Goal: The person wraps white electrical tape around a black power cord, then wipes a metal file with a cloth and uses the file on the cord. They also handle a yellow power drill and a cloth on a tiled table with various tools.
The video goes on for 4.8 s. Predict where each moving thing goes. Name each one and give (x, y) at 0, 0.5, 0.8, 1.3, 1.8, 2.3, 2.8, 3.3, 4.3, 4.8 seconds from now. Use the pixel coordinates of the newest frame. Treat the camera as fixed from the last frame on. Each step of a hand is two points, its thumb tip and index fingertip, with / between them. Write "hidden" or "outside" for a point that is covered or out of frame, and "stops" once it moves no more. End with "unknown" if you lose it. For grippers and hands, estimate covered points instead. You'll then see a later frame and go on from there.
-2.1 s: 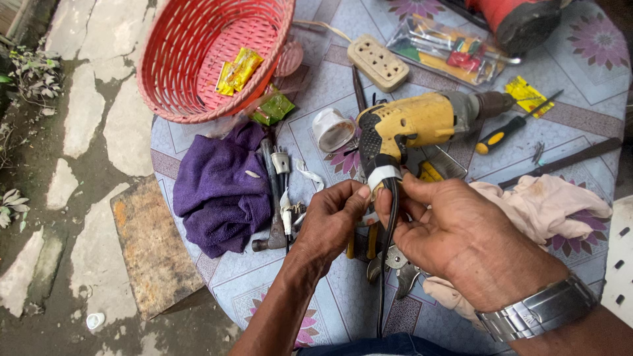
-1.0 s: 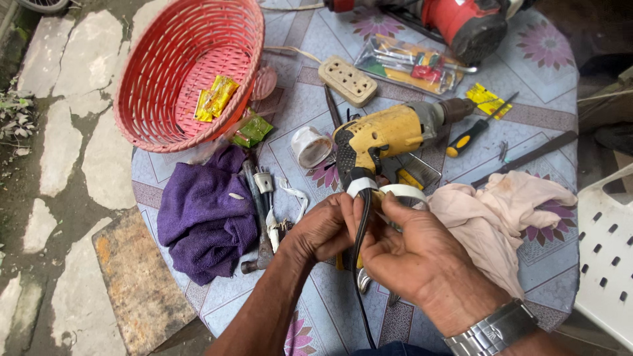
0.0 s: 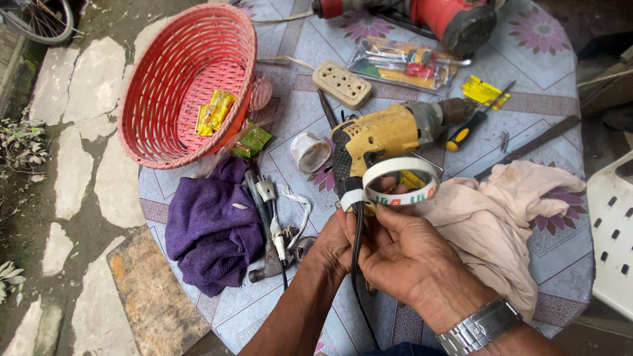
yellow power drill: (382, 133) (387, 135) (393, 118) (404, 126) (393, 135) (383, 138) (389, 138) (389, 137) (386, 139) (379, 140)
roll of white tape: (401, 182) (392, 181) (379, 182) (353, 184) (314, 190) (276, 194) (297, 209) (317, 224) (327, 233) (332, 237)
black power cord: (354, 267) (356, 278) (357, 275) (362, 290) (350, 283) (350, 281) (361, 283) (364, 279) (374, 278) (371, 273)
left hand: (372, 198)/(390, 188) (350, 143)/(349, 154) (464, 173)/(415, 153) (422, 187)/(413, 177) (375, 184)/(370, 177) (358, 186)/(345, 172) (364, 187)/(340, 169) (331, 195)/(314, 196) (340, 211)/(330, 219) (337, 210)/(337, 226)
right hand: (380, 205)/(373, 202) (375, 213)/(372, 212) (369, 222)/(364, 221) (355, 235)/(355, 218) (364, 210)/(349, 203) (368, 196)/(352, 197) (355, 187)/(349, 195) (351, 190)/(349, 195) (365, 188)/(358, 196) (358, 182)/(350, 203)

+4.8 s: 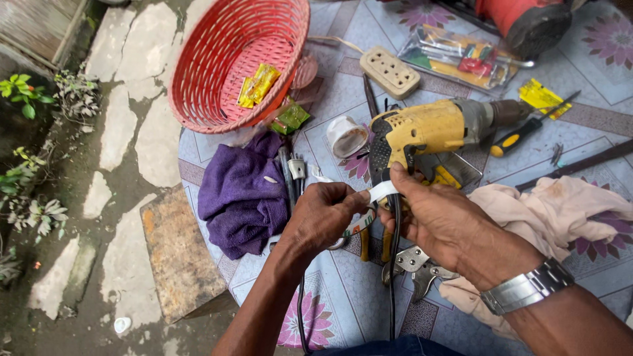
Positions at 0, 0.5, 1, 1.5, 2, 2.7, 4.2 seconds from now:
roll of white tape: (358, 220) (369, 215) (366, 215) (384, 218) (406, 203) (436, 182) (436, 178)
black power cord: (393, 262) (394, 267) (400, 257) (403, 262) (392, 256) (383, 250) (382, 268)
left hand: (368, 194)/(364, 210) (369, 190)/(370, 207) (368, 189)/(372, 207) (383, 189)/(394, 205) (392, 193)/(407, 194) (392, 182)/(411, 179) (368, 142)/(362, 156)
right hand: (395, 168)/(383, 189) (373, 183)/(381, 205) (409, 178)/(394, 182) (419, 184)/(398, 186) (421, 187)/(406, 188) (413, 182)/(391, 184) (407, 200)/(398, 202)

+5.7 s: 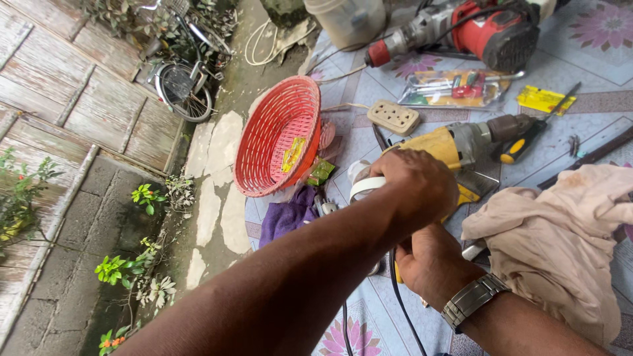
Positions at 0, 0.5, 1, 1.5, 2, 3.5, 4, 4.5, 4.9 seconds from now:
yellow power drill: (431, 146) (430, 148) (429, 154) (431, 154) (424, 157) (413, 168) (407, 167) (415, 167) (398, 174)
roll of white tape: (370, 190) (365, 191) (345, 206) hidden hidden (374, 254) (372, 251) (360, 234) (310, 222)
black power cord: (397, 289) (397, 285) (401, 278) (405, 278) (406, 286) (408, 285) (406, 281) (412, 289) (391, 286)
left hand: (437, 194)/(421, 188) (431, 197)/(413, 192) (401, 192)/(394, 193) (374, 209)/(367, 204) (376, 216)/(365, 226) (386, 226)/(385, 236) (372, 223)/(377, 233) (349, 217)/(363, 224) (310, 214)/(324, 221)
right hand: (412, 211)/(413, 209) (406, 198)/(391, 201) (400, 212)/(399, 205) (412, 196)/(402, 201) (400, 199)/(396, 201) (386, 219)/(387, 237) (379, 215)/(386, 232) (382, 230)/(410, 237) (367, 214)/(369, 218)

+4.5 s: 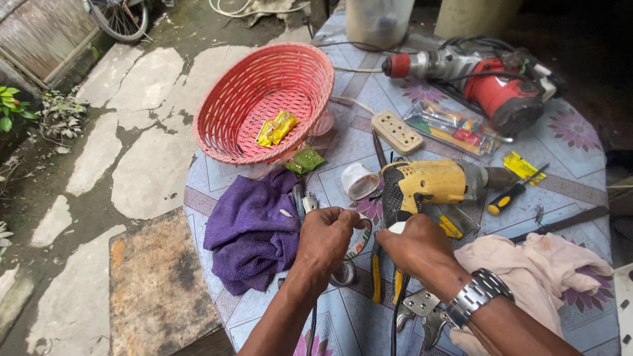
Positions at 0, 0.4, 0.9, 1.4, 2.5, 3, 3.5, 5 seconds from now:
yellow power drill: (431, 182) (428, 185) (427, 181) (432, 180) (439, 177) (441, 178) (448, 183) (467, 192)
roll of white tape: (356, 235) (308, 208) (310, 222) (329, 226) stops
black power cord: (399, 302) (389, 298) (391, 298) (392, 298) (397, 247) (388, 285) (377, 295) (404, 321)
left hand: (352, 215)/(360, 225) (314, 201)/(323, 213) (326, 240)/(327, 232) (384, 242)/(390, 263) (403, 253)/(415, 273) (398, 301)/(410, 317) (380, 313)/(390, 332) outside
right hand: (379, 236)/(403, 249) (381, 217)/(374, 221) (388, 196)/(382, 212) (408, 188)/(378, 204) (402, 186)/(380, 199) (404, 180)/(388, 183) (399, 189)/(387, 194) (417, 202)/(399, 212)

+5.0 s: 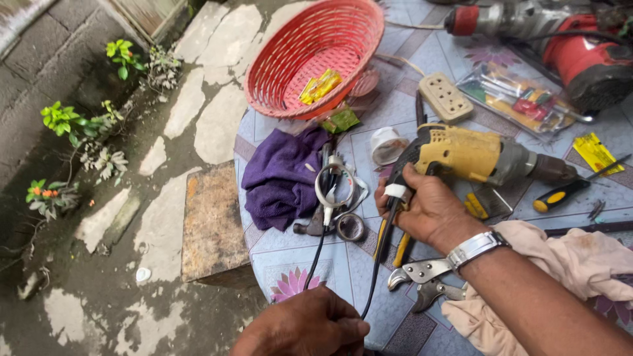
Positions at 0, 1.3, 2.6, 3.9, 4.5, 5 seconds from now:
yellow power drill: (461, 152) (439, 142) stops
black power cord: (376, 272) (402, 257) (419, 266) (424, 271) (421, 263) (425, 265)
left hand: (366, 328)/(352, 350) (404, 154)/(407, 176) (365, 145)/(357, 137) (415, 170)/(392, 176) (410, 166)/(392, 179) (409, 168)/(398, 189)
right hand: (408, 163)/(390, 173) (384, 198)/(381, 204) (382, 208)/(396, 224) (390, 214)/(401, 229) (402, 204)/(394, 214) (405, 205)/(398, 221)

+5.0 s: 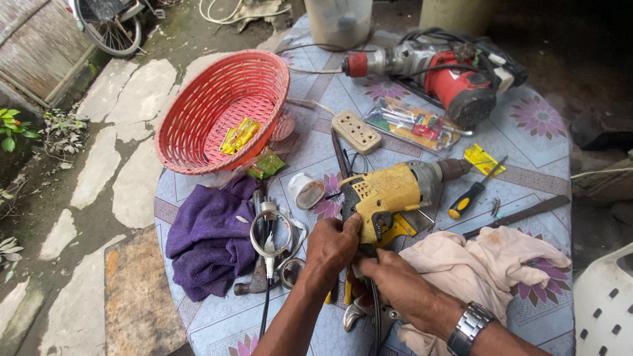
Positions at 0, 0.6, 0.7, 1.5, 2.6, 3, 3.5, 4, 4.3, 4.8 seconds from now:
yellow power drill: (386, 190) (386, 193) (387, 192) (394, 193) (420, 187) (406, 190) (392, 190) stops
black power cord: (377, 316) (378, 324) (378, 321) (379, 333) (451, 326) (452, 316) (443, 309) (437, 309) stops
thin-framed eyeglasses: (358, 164) (358, 164) (358, 164) (358, 164) (360, 164) (354, 146) (298, 113) (307, 153) (309, 145) (276, 147)
left hand: (357, 214)/(350, 234) (359, 218)/(350, 235) (360, 218)/(351, 237) (381, 206)/(377, 219) (363, 185)/(355, 185) (344, 149)/(349, 158) (288, 116)/(288, 130) (299, 152)/(295, 155) (300, 145)/(295, 147) (315, 141)/(320, 148)
right hand: (355, 253)/(350, 269) (358, 259)/(354, 276) (359, 262)/(357, 278) (422, 176)/(403, 203) (447, 163)/(431, 174) (426, 164)/(419, 180) (411, 163)/(407, 183) (408, 168)/(409, 191) (410, 166)/(410, 189) (408, 165)/(415, 191)

